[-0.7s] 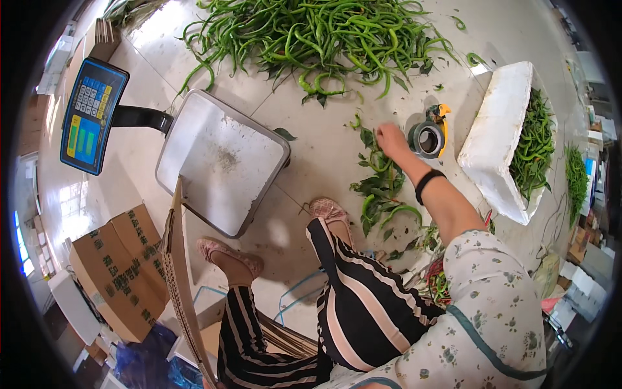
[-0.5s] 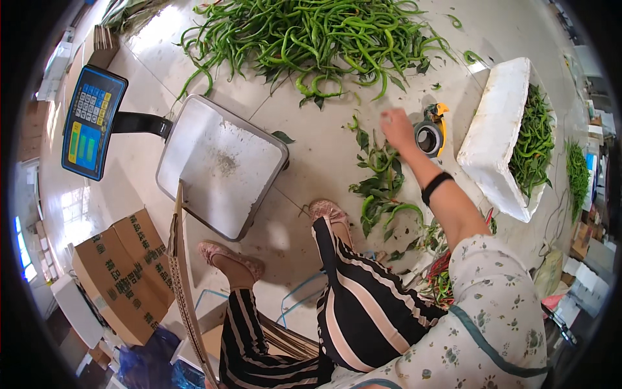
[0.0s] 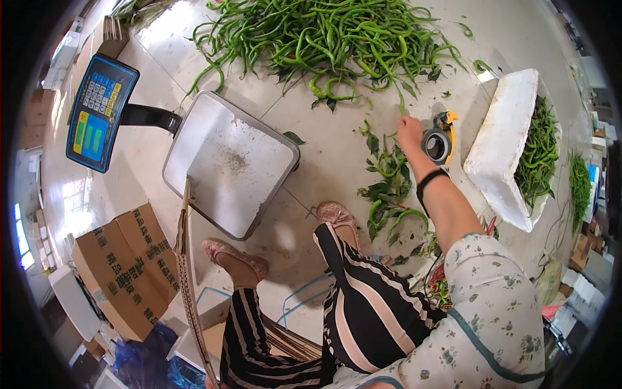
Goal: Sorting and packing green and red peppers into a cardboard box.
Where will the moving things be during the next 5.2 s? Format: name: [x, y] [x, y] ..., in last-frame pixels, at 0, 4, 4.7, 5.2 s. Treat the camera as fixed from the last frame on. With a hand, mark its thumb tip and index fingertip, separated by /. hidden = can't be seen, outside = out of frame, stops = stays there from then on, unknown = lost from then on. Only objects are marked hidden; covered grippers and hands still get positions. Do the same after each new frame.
flat brown cardboard sheet: [185, 277] [191, 274] [223, 292] [216, 295]
red chili pepper: hidden [405, 80] [495, 244] hidden
left hand: [223, 386]/[209, 380] [215, 377]/[203, 370] [224, 371]/[211, 363] [225, 376]/[212, 368]
right hand: [398, 122]/[402, 122] [406, 95]/[412, 95] [494, 249]/[492, 244] [438, 217]/[438, 207]

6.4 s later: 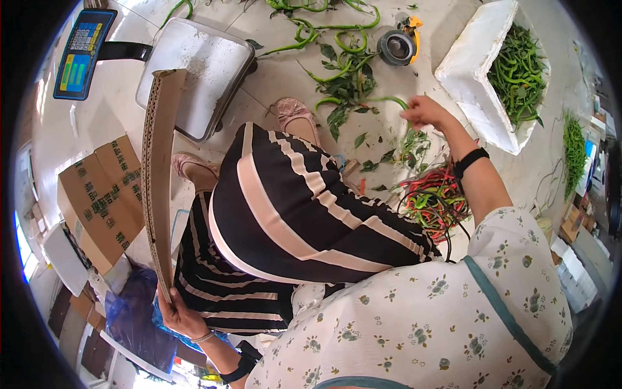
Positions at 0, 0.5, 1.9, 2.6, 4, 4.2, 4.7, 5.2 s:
flat brown cardboard sheet: [157, 185] [159, 178] [158, 179] [162, 181] [161, 172] [162, 170] [165, 164] [163, 161]
curled green pepper: [351, 46] [351, 46] [436, 70] hidden hidden hidden hidden hidden
long bent green pepper: [330, 78] [330, 78] [330, 78] [330, 78] [389, 56] [422, 66] [473, 80] [476, 65]
left hand: [169, 290]/[160, 283] [170, 290]/[158, 282] [169, 292]/[158, 285] [170, 293]/[160, 285] [171, 285]/[160, 276] [170, 284]/[158, 274] [170, 275]/[158, 266] [166, 270]/[154, 261]
right hand: [402, 116]/[408, 114] [504, 84]/[493, 79] [447, 79]/[441, 80] [379, 59]/[379, 53] [402, 53]/[392, 50] [435, 58]/[423, 51] [489, 78]/[476, 69] [488, 77]/[479, 73]

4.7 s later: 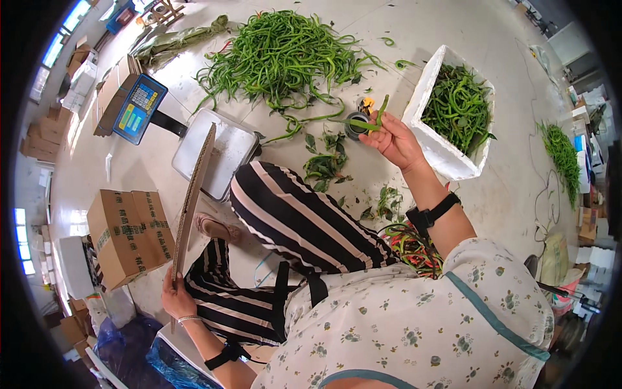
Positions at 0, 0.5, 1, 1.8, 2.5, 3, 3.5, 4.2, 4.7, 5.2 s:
flat brown cardboard sheet: [192, 199] [192, 196] [191, 204] [203, 206] [207, 202] [208, 203] [206, 201] [208, 200] [205, 207] [199, 203]
curled green pepper: hidden hidden hidden hidden [296, 117] [298, 120] [297, 53] hidden hidden hidden
curled green pepper: hidden hidden hidden hidden hidden hidden hidden [292, 130] [316, 142] [346, 96]
right hand: [386, 117]/[375, 116] [386, 117]/[375, 117] [448, 102]/[437, 99] [335, 124]/[334, 119] [302, 128]/[313, 124] [300, 138]/[308, 125] [302, 53]/[307, 52] [303, 138]/[303, 134] [320, 143]/[325, 143] [353, 107]/[352, 107]

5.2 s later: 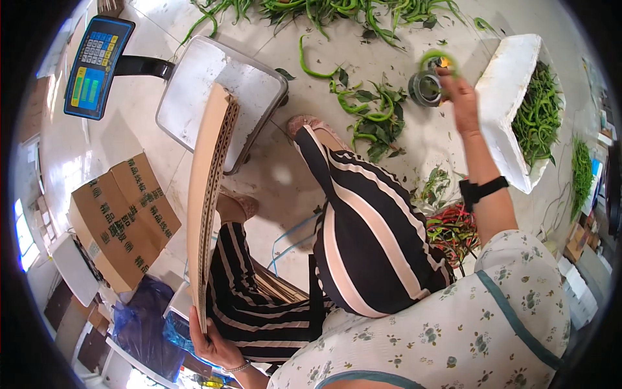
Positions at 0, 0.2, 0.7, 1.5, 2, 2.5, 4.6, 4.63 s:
flat brown cardboard sheet: [206, 194] [208, 195] [208, 193] [209, 197] [208, 194] [202, 199] [195, 203] [197, 203]
hooked green pepper: [306, 68] [306, 68] [306, 68] [306, 64] [393, 89] [391, 89] hidden hidden
bunch of pepper leaves and scraps: [379, 124] [379, 124] [379, 124] [379, 124] [379, 124] [379, 124] [365, 124] [365, 124]
right hand: [446, 79]/[440, 73] [536, 92]/[529, 85] [355, 112]/[355, 104] [333, 72]/[332, 66] [392, 110]/[402, 109] [390, 111]/[399, 106] [363, 162]/[338, 121] [366, 162]/[339, 124]

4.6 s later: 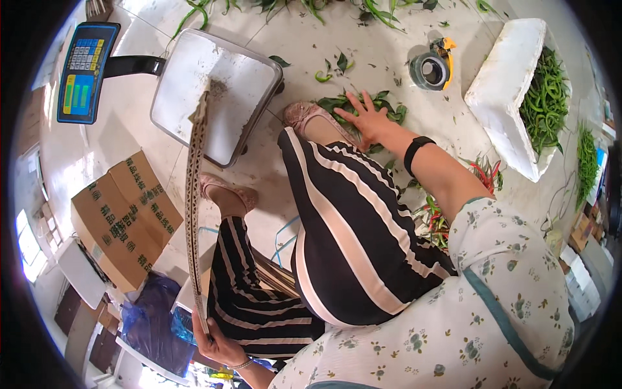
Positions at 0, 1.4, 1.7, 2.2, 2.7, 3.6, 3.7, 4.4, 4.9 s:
flat brown cardboard sheet: [193, 199] [203, 209] [190, 213] [194, 212] [191, 218] [186, 210] [189, 215] [193, 204] [189, 207]
handful of loose green leaves: hidden [373, 136] [373, 136] [370, 127] [365, 125] [356, 131] [355, 132] [569, 103] hidden
left hand: [206, 322]/[194, 313] [213, 308]/[200, 300] [212, 318]/[200, 310] [214, 317]/[202, 309] [211, 319]/[199, 312] [208, 322]/[197, 315] [208, 322]/[197, 315] [204, 300]/[192, 293] [196, 277]/[185, 268]
right hand: [367, 149]/[337, 110] [488, 93]/[491, 77] [430, 163]/[444, 155] [372, 154]/[385, 130] [380, 150]/[370, 141] [356, 150]/[352, 132] [358, 145]/[352, 134] [563, 106]/[572, 102] [409, 188]/[406, 183]

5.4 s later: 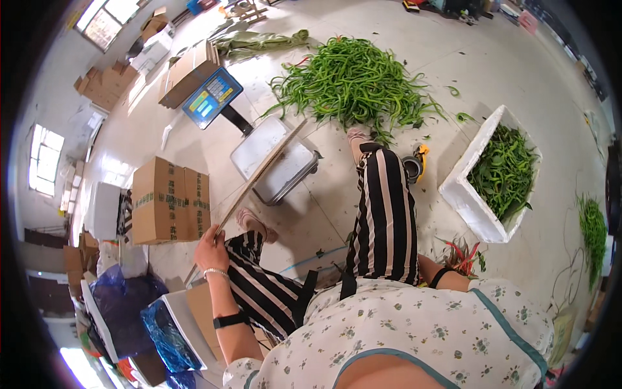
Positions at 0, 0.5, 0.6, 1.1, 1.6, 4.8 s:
flat brown cardboard sheet: [260, 173] [234, 172] [229, 169] [283, 237] [229, 148] [232, 138]
left hand: [221, 234]/[215, 228] [204, 239]/[196, 234] [204, 246]/[198, 244] [158, 272]/[158, 271] [178, 206]/[177, 201] [204, 165]/[200, 161]
right hand: [383, 264]/[383, 262] [382, 269]/[382, 266] [390, 274]/[391, 271] [386, 298]/[389, 298] [384, 227]/[389, 227] unknown

